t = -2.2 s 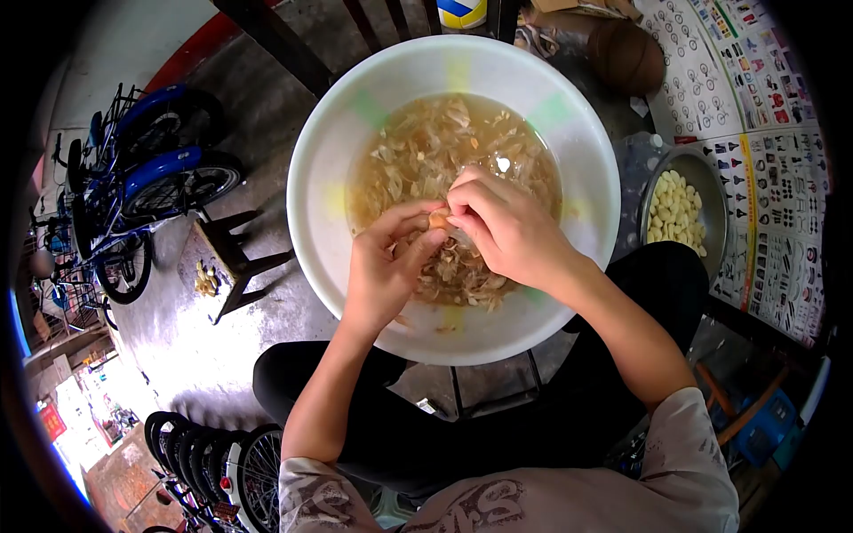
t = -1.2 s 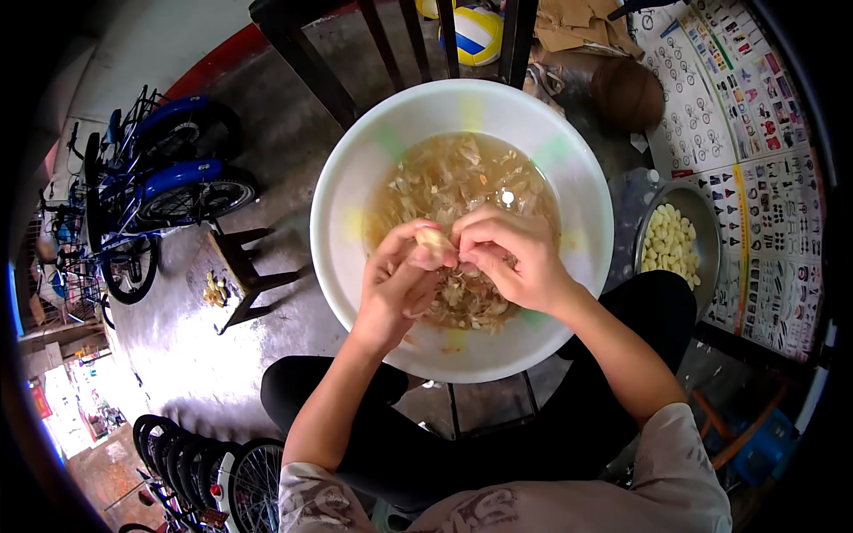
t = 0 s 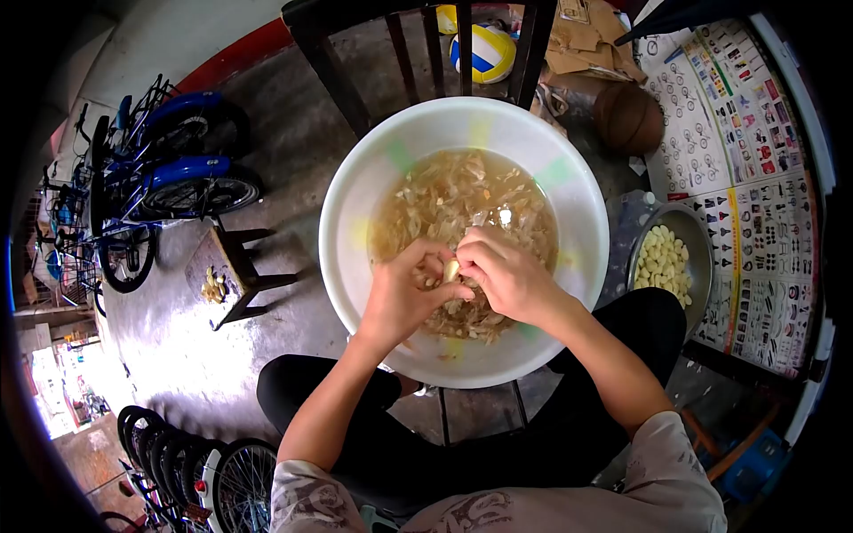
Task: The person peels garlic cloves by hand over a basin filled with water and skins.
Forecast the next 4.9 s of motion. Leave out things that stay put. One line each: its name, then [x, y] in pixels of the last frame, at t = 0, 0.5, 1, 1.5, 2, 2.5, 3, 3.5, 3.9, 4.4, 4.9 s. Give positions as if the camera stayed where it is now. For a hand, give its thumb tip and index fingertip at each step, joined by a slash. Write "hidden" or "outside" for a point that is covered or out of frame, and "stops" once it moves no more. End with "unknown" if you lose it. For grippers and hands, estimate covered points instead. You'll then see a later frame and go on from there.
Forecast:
pale garlic clove: [452, 270] [449, 270] [428, 249] [443, 253] [452, 253] [454, 261] [444, 259] [409, 237] [431, 245] [447, 252] [444, 257]
left hand: [468, 290]/[449, 254] [463, 281]/[463, 262] [433, 250]/[436, 247] [444, 258]/[443, 247] [440, 262]/[448, 239] [448, 272]/[450, 246] [438, 262]/[443, 245] [400, 241]/[417, 229] [427, 249]/[424, 234] [460, 267]/[450, 241] [452, 272]/[452, 255]
right hand: [464, 270]/[469, 264] [466, 272]/[470, 265] [472, 274]/[481, 265] [464, 258]/[462, 247] [474, 250]/[478, 247] [471, 262]/[473, 258] [465, 268]/[467, 260] [448, 272]/[450, 260] [450, 260]/[454, 222] [465, 259]/[464, 252] [473, 250]/[472, 248]

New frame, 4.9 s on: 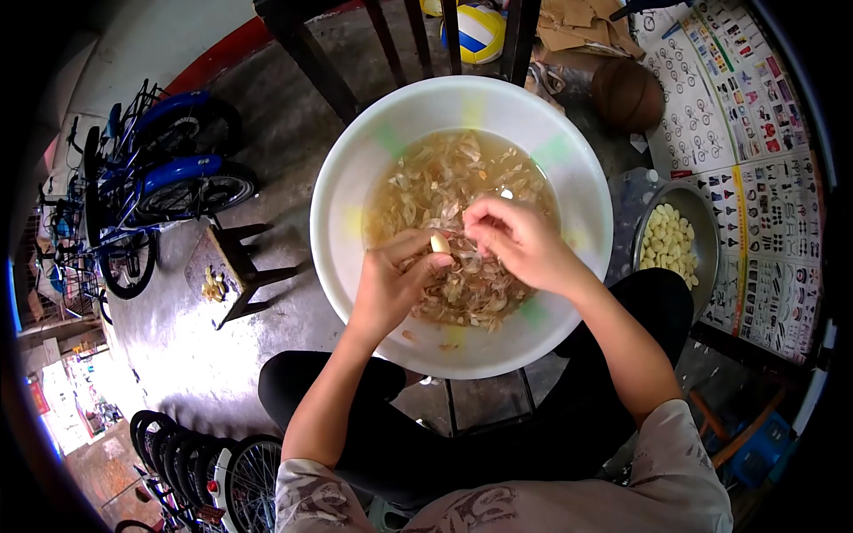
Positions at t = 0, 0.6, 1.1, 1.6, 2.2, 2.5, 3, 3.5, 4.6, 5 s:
pale garlic clove: [439, 244] [456, 251] hidden hidden hidden hidden hidden hidden hidden hidden
plump garlic clove: hidden hidden [398, 281] [421, 293] hidden hidden hidden hidden hidden hidden
small brownish garlic clove: hidden hidden [390, 252] hidden hidden hidden [461, 251] [461, 249] [460, 251] [467, 254]
left hand: [448, 260]/[447, 242] [465, 267]/[455, 236] [379, 225]/[399, 218] [416, 236]/[432, 227] [448, 251]/[455, 259] [453, 250]/[461, 239] [453, 250]/[465, 261] [452, 253]/[468, 260] [452, 261]/[454, 238] [445, 262]/[461, 235]
right hand: [468, 236]/[467, 233] [458, 241]/[435, 231] [562, 214]/[552, 203] [718, 226]/[731, 205] [461, 267]/[459, 252] [471, 245]/[468, 237] [475, 246]/[470, 241] [475, 242]/[469, 227] [478, 254]/[472, 242] [478, 256]/[471, 246]

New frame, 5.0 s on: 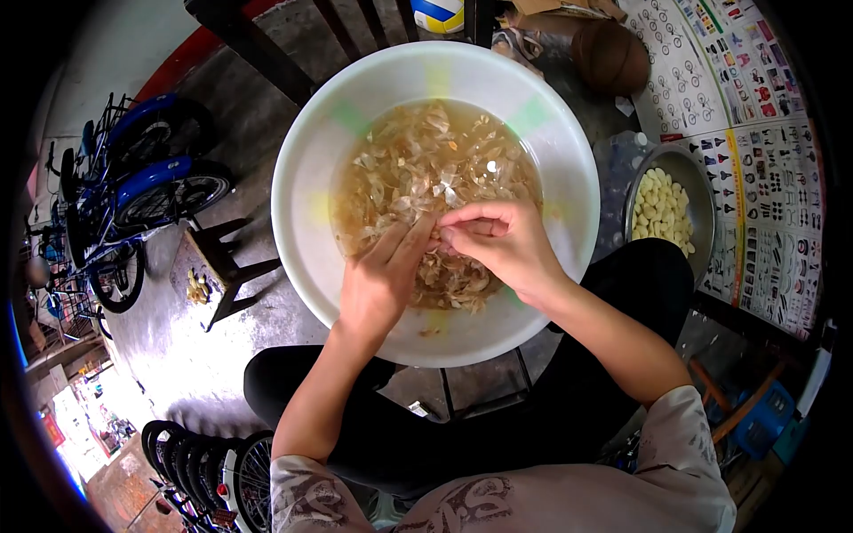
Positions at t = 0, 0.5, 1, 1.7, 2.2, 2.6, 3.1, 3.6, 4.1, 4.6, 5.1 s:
plump garlic clove: hidden hidden hidden [399, 248] [399, 248] [405, 242] [414, 231] hidden hidden hidden hidden
small brownish garlic clove: [435, 235] [432, 219] [429, 202] [375, 155] [315, 177] [276, 194] [290, 185] [298, 189] [309, 186] [303, 190] [301, 194]
left hand: [413, 245]/[426, 215] [426, 246]/[441, 218] [402, 216]/[422, 187] [371, 171]/[378, 153] [302, 176]/[331, 190] [268, 178]/[289, 191] [279, 177]/[308, 180] [285, 179]/[316, 189] [298, 177]/[328, 188] [292, 178]/[317, 190] [292, 182]/[315, 195]
right hand: [447, 236]/[439, 225] [451, 236]/[447, 222] [440, 205]/[433, 190] [403, 169]/[390, 152] [412, 241]/[405, 234] [414, 239]/[412, 231] [424, 235]/[413, 229] [411, 251]/[404, 229] [401, 258]/[384, 240] [413, 231]/[413, 189] [408, 246]/[383, 227]

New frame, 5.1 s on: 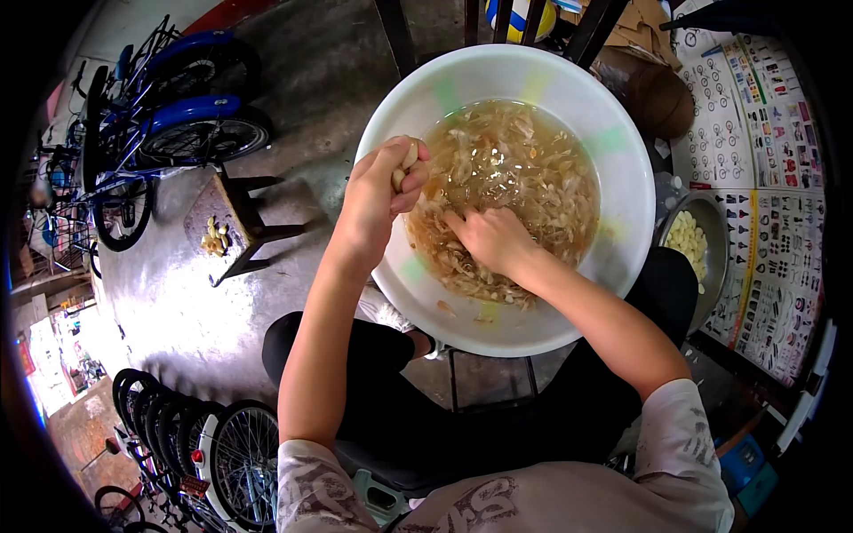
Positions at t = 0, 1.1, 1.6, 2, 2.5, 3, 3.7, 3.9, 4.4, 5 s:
plump garlic clove: hidden [520, 197] [511, 191] [504, 196] [505, 198] [504, 209] [498, 240] [504, 241] [499, 216] [490, 243]
left hand: [402, 140]/[424, 159] [474, 190]/[474, 187] [506, 210]/[494, 183] [493, 204]/[498, 185] [506, 214]/[499, 187] [495, 228]/[490, 207] [482, 256]/[481, 238] [488, 260]/[498, 245] [494, 230]/[504, 209] [485, 234]/[490, 235]
right hand: [469, 235]/[447, 211] [514, 213]/[502, 189] [515, 207]/[514, 172] [519, 201]/[514, 180] [530, 205]/[516, 193] [524, 216]/[524, 212] [516, 256]/[525, 253] [519, 251]/[520, 246] [513, 228]/[525, 214] [504, 252]/[521, 256]

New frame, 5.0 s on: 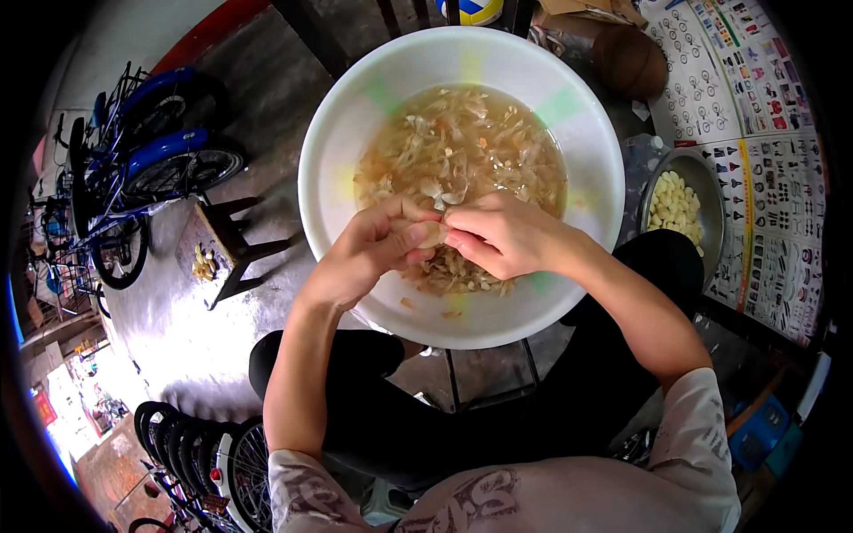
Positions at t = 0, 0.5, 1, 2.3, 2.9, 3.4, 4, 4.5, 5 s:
plump garlic clove: [432, 233] [427, 213] [438, 223] [426, 222] [441, 212] [446, 214] [438, 210] [449, 213] [455, 212]
left hand: [422, 225]/[431, 225] [423, 215]/[427, 211] [427, 219]/[436, 216] [441, 234]/[437, 214] [442, 221]/[445, 206] [441, 224]/[448, 204] [433, 219]/[439, 198] [428, 228]/[444, 199] [446, 217]/[457, 202]
right hand: [447, 241]/[468, 242] [451, 228]/[464, 229] [461, 224]/[470, 221] [460, 232]/[484, 248] [470, 206]/[463, 200] [466, 213]/[455, 202] [463, 204]/[450, 191] [466, 216]/[453, 204] [475, 225]/[478, 214]

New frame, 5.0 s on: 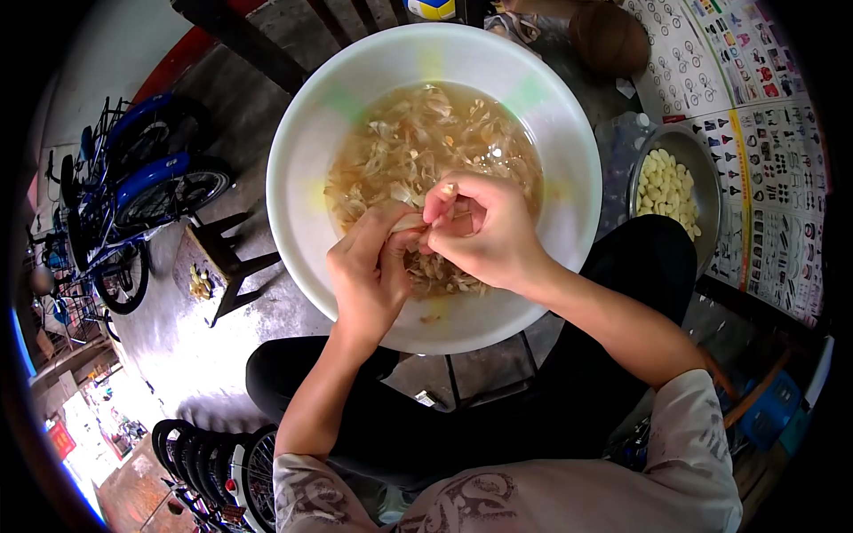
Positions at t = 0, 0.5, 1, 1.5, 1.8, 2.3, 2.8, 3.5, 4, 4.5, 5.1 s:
plump garlic clove: [409, 223] [390, 232] [437, 203] [429, 199] [425, 206] [421, 203] [409, 218] [408, 194] [409, 181] [410, 167] [402, 172]
left hand: [401, 227]/[410, 212] [396, 221]/[409, 219] [392, 210]/[397, 209] [391, 232]/[389, 207] [395, 222]/[392, 203] [410, 221]/[408, 191] [408, 227]/[412, 204] [415, 203]/[409, 182] [394, 195]/[388, 182] [389, 182]/[387, 163] [395, 187]/[385, 161]
right hand: [430, 233]/[432, 222] [432, 251]/[420, 255] [428, 218]/[405, 191] [430, 194]/[413, 187] [428, 200]/[416, 187] [428, 199]/[412, 184] [426, 217]/[417, 207] [418, 184]/[408, 191] [444, 205]/[435, 192] [416, 165]/[390, 158] [418, 167]/[402, 165]

